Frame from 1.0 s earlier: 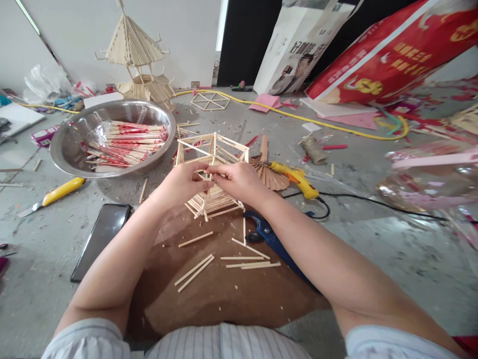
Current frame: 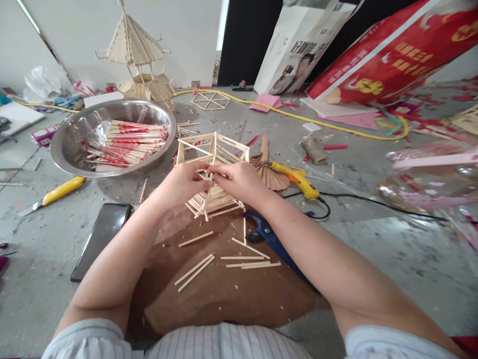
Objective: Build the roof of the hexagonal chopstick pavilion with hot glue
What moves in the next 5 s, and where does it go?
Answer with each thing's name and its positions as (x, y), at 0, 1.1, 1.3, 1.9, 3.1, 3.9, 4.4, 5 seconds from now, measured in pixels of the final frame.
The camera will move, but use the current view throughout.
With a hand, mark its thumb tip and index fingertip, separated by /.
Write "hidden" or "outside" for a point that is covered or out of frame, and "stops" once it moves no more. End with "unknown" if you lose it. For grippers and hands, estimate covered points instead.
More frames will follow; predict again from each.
left hand: (211, 185)/(216, 173) (213, 193)/(217, 174) (215, 191)/(218, 174) (214, 189)/(219, 173) (197, 167)/(203, 164) (213, 176)/(207, 163) (214, 187)/(213, 173) (215, 186)/(214, 175)

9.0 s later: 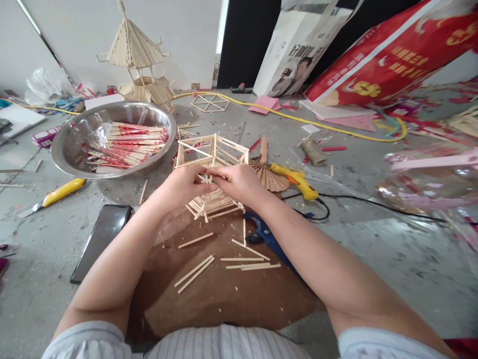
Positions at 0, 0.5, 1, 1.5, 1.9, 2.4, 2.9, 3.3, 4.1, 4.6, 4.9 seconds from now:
hexagonal chopstick pavilion frame: (213, 176) (213, 176) (213, 176) (213, 176) (213, 176) (213, 176) (213, 176) (213, 176) (209, 176) (205, 185) (203, 187)
left hand: (214, 187)/(214, 177) (215, 187)/(214, 177) (215, 187)/(214, 177) (214, 187)/(214, 177) (214, 187)/(213, 178) (215, 185)/(214, 178) (213, 178)/(213, 172) (207, 171)/(201, 161) (177, 191)/(177, 184) (176, 247)/(176, 232) (178, 250)/(181, 239)
right hand: (215, 176)/(203, 172) (214, 176)/(202, 171) (214, 176)/(203, 172) (215, 176)/(203, 171) (215, 176)/(203, 171) (213, 177)/(203, 172) (215, 177)/(203, 168) (221, 172)/(207, 160) (231, 189)/(230, 188) (207, 211)/(211, 210) (193, 218)/(198, 219)

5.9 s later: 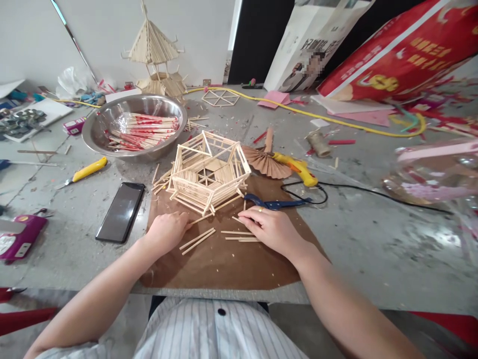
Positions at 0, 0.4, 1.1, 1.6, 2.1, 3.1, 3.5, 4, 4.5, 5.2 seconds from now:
short wooden stick: (199, 219) (215, 215) (217, 173) (213, 175) (213, 175) (215, 174) (215, 175) (214, 175) (214, 175) (245, 225)
left hand: (188, 224)/(183, 227) (199, 229)/(192, 240) (214, 211)/(217, 202) (209, 208)/(215, 195) (205, 210)/(213, 202) (203, 209)/(212, 202) (203, 210)/(212, 202) (204, 209)/(211, 203) (203, 210)/(211, 203) (202, 238)/(199, 229)
right hand: (244, 218)/(239, 219) (232, 229)/(216, 217) (231, 179)/(213, 174) (230, 183)/(208, 176) (230, 183)/(208, 176) (233, 183)/(209, 175) (233, 183)/(209, 177) (232, 184)/(208, 177) (233, 183)/(209, 177) (256, 237)/(249, 229)

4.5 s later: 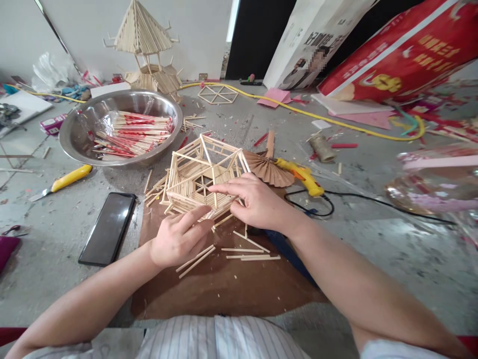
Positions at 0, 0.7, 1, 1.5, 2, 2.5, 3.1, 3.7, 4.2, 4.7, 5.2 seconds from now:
short wooden stick: (214, 188) (248, 242) (241, 236) (244, 228) (248, 216) (246, 225) (238, 235) (275, 186) hidden hidden hidden
short wooden stick: (242, 250) (242, 250) (242, 250) (233, 250) (236, 233) (221, 224) (216, 206) (212, 188) (215, 182) (210, 184) (211, 185)
left hand: (202, 231)/(211, 224) (200, 259)/(197, 248) (199, 257)/(198, 246) (208, 248)/(206, 248) (234, 251)/(230, 256) (220, 242)/(215, 249) (188, 253)/(192, 258) (214, 207)/(207, 218) (216, 206)/(207, 219) (203, 209)/(210, 205) (200, 209)/(211, 202)
right hand: (236, 200)/(208, 191) (260, 257)/(252, 247) (249, 249)/(244, 250) (243, 244)/(243, 250) (231, 231)/(235, 232) (238, 235)/(235, 202) (240, 245)/(235, 244) (243, 196)/(233, 201) (233, 198)/(203, 194) (231, 195)/(203, 191) (229, 193)/(204, 190)

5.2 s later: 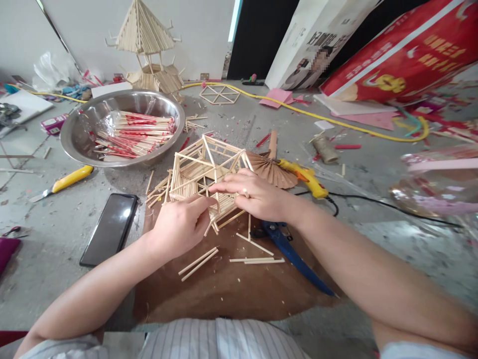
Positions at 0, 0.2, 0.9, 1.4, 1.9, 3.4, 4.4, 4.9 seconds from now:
yellow hot glue gun: (306, 177) (306, 177) (306, 177) (306, 177) (306, 177) (307, 173) (321, 182) (301, 210)
short wooden stick: hidden hidden hidden (298, 265) (263, 313) (241, 254) stops
short wooden stick: (216, 187) (216, 188) (217, 187) (238, 229) (223, 261) hidden (206, 273) (215, 253)
left hand: (203, 211)/(215, 204) (203, 211)/(215, 204) (204, 213)/(221, 204) (209, 204)/(212, 205) (238, 245)/(238, 243) (233, 276)/(230, 276) (232, 271)/(219, 274) (218, 269)/(206, 271)
right hand: (234, 195)/(208, 191) (234, 195)/(208, 191) (233, 196)/(207, 191) (257, 235)/(221, 226) (239, 278)/(211, 263) (303, 177)/(307, 182) (299, 198)/(298, 196) (278, 225)/(273, 213)

